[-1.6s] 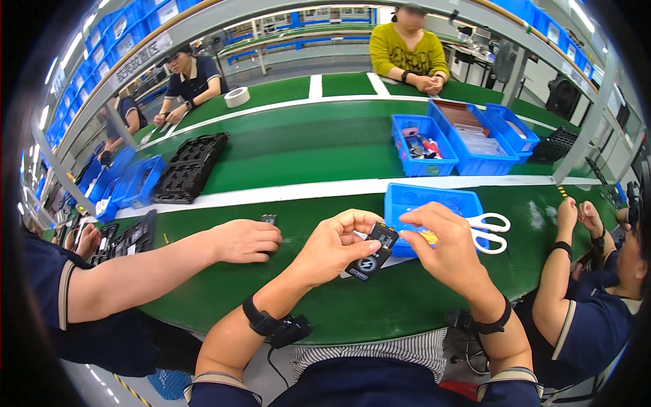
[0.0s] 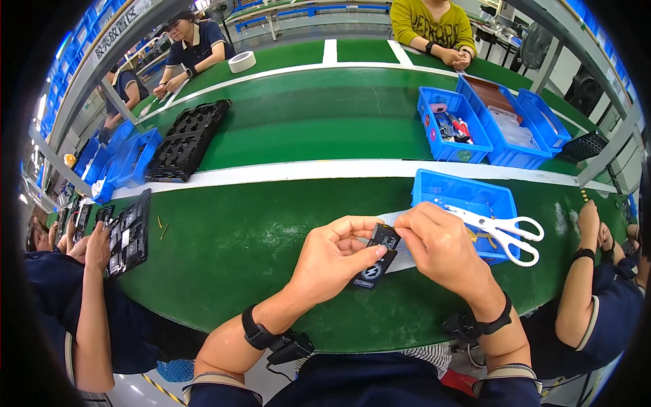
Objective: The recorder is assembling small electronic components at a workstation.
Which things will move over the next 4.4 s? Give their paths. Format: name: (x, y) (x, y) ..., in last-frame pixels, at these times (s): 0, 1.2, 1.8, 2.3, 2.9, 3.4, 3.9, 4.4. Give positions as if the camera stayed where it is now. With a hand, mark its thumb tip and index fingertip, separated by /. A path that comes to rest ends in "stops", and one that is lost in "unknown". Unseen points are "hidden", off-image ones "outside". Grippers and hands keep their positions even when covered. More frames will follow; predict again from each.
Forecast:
black phone battery with lightning logo: (375, 257) (384, 244) (380, 250) (377, 252) (382, 261) (384, 253) (374, 247) (384, 250)
left hand: (382, 249)/(381, 224) (379, 246)/(381, 227) (380, 249)/(382, 223) (383, 249)/(381, 222) (386, 248)/(382, 227) (386, 252)/(387, 228) (382, 250)/(385, 237) (387, 249)/(388, 231)
right hand: (405, 229)/(407, 227) (404, 233)/(398, 233) (404, 229)/(401, 232) (400, 228)/(399, 231) (405, 222)/(397, 229) (403, 226)/(397, 235) (402, 235)/(398, 239) (402, 230)/(394, 231)

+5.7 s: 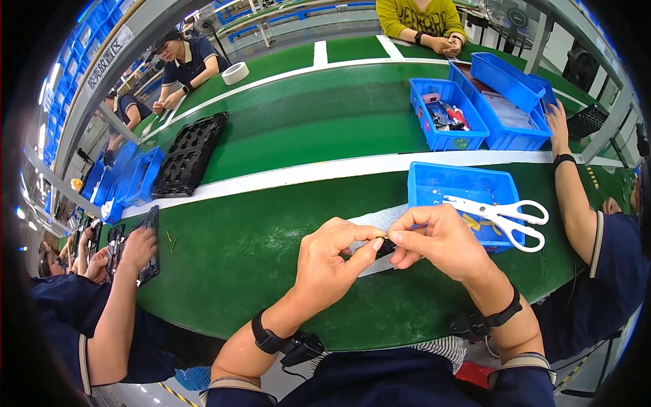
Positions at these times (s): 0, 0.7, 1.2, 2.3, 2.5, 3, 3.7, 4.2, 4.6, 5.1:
black phone battery with lightning logo: (382, 249) (387, 249) (383, 251) (380, 262) (379, 264) (380, 266) (337, 237) (232, 240) stops
left hand: (374, 243)/(377, 234) (374, 245)/(380, 238) (372, 244)/(375, 234) (375, 241)/(378, 234) (376, 242)/(378, 235) (376, 237)/(377, 235) (331, 206)/(334, 205) (230, 212)/(226, 210) (360, 204)/(361, 195) (400, 231)/(400, 228)
right hand: (393, 234)/(391, 239) (396, 239)/(390, 240) (389, 239)/(388, 241) (390, 234)/(388, 240) (387, 235)/(390, 240) (392, 234)/(390, 239) (399, 220)/(394, 214) (390, 234)/(387, 232) (395, 227)/(391, 226) (405, 214)/(400, 212)

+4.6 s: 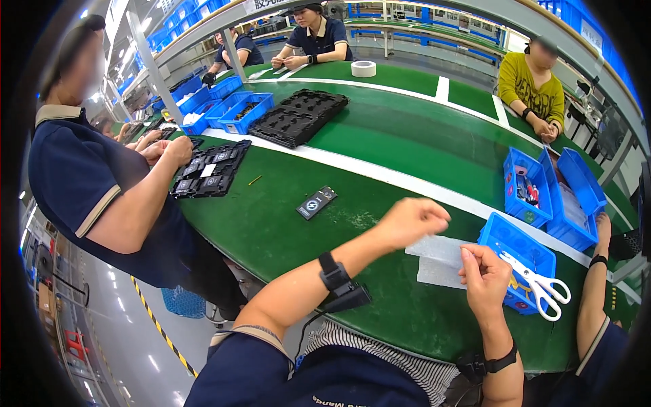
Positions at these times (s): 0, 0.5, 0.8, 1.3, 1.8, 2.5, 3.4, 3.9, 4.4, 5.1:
small clear plastic film: hidden (465, 248) (464, 253) hidden hidden (459, 241) (438, 248) hidden hidden hidden
left hand: (442, 224)/(443, 219) (459, 261)/(460, 259) (461, 255)/(459, 254) (461, 253)/(458, 252) (461, 251)/(461, 247) (453, 240)/(449, 242) (436, 240)/(433, 239) stops
right hand: (464, 252)/(461, 250) (474, 247)/(470, 244) (474, 248)/(474, 241) (459, 259)/(458, 250) (465, 261)/(464, 250) (471, 245)/(466, 237) (440, 251)/(444, 243) (435, 257)/(441, 251) (436, 257)/(438, 247) (435, 255)/(435, 245)

